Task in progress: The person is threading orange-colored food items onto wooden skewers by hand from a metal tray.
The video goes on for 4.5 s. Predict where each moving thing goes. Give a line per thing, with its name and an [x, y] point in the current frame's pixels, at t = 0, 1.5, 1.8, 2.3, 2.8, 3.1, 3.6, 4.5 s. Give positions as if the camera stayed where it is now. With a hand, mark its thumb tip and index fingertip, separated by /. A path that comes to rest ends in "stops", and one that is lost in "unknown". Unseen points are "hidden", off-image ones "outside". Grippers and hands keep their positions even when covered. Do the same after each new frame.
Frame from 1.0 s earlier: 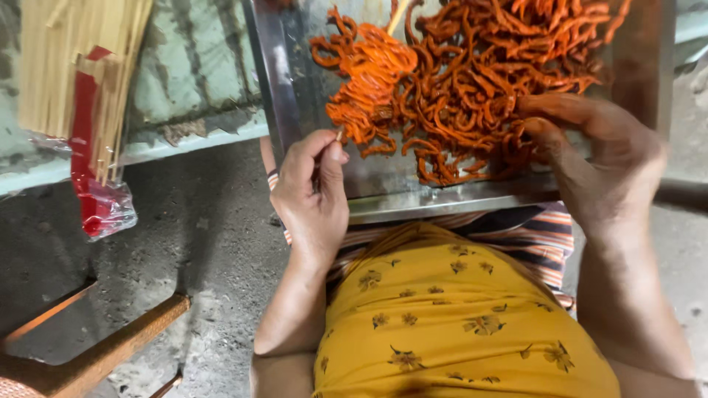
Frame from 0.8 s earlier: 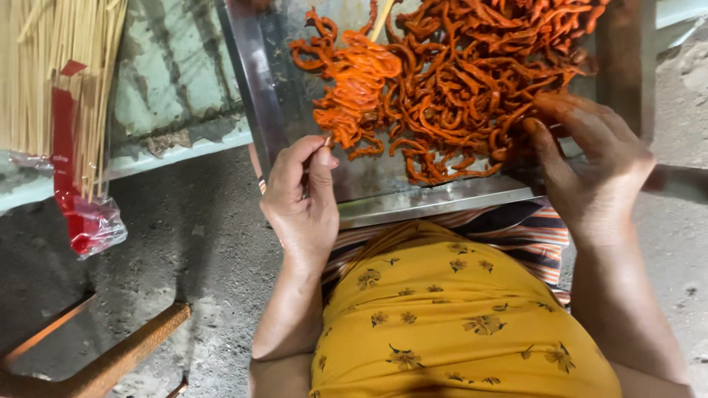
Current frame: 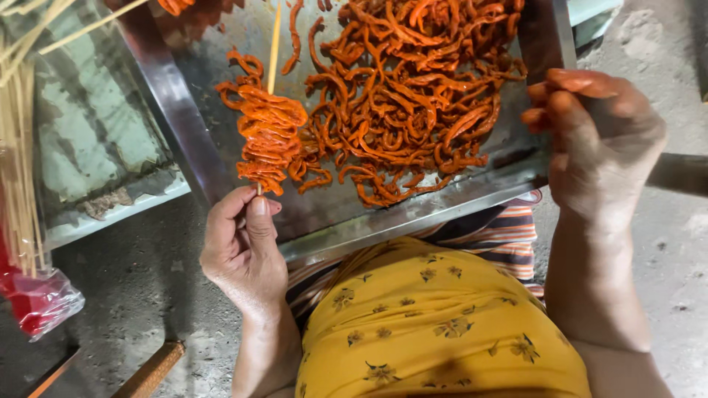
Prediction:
wooden skewer threaded with orange food: [269, 124] [274, 119] [277, 118] [278, 121] [281, 123] [281, 125] [279, 125] [305, 129]
orange marinated food strip: hidden hidden hidden hidden hidden [435, 110] [446, 113] [455, 117]
right hand: [561, 99]/[563, 93] [493, 58]/[492, 28] [437, 142]/[450, 125] [454, 134]/[464, 118] [411, 112]/[418, 91] [443, 109]/[444, 94] [478, 110]/[468, 96] [487, 133]/[469, 114]

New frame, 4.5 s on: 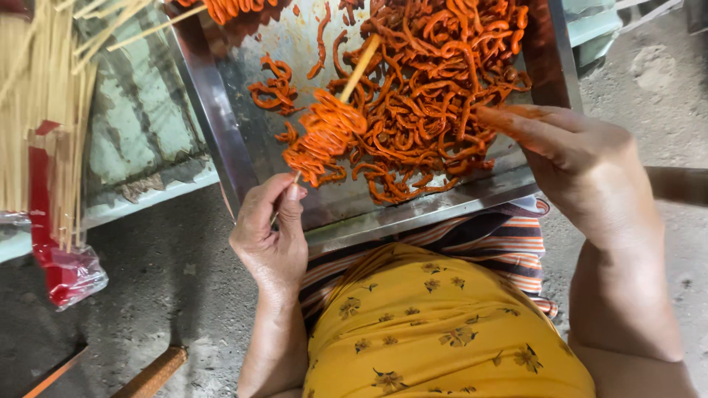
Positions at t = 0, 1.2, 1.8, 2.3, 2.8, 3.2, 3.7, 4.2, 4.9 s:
wooden skewer threaded with orange food: [333, 122] [393, 144] [394, 145] [389, 143] [390, 141] [389, 136] [387, 140] stops
orange marinated food strip: [479, 114] [479, 90] [470, 108] [459, 96] [455, 91] [441, 90] [441, 91] [449, 91] [449, 90]
left hand: [296, 186]/[293, 178] [342, 190]/[336, 180] [342, 193]/[338, 180] [338, 191]/[331, 181] [338, 191]/[332, 179] [343, 199]/[337, 185] [341, 197]/[332, 186] [341, 192]/[335, 182] [336, 199]/[333, 185]
right hand: [509, 129]/[493, 110] [493, 77]/[487, 62] [484, 88]/[469, 77] [486, 94]/[475, 72] [475, 95]/[478, 69] [448, 104]/[449, 82] [475, 96]/[445, 102] [470, 90]/[459, 71] [464, 106]/[449, 82]

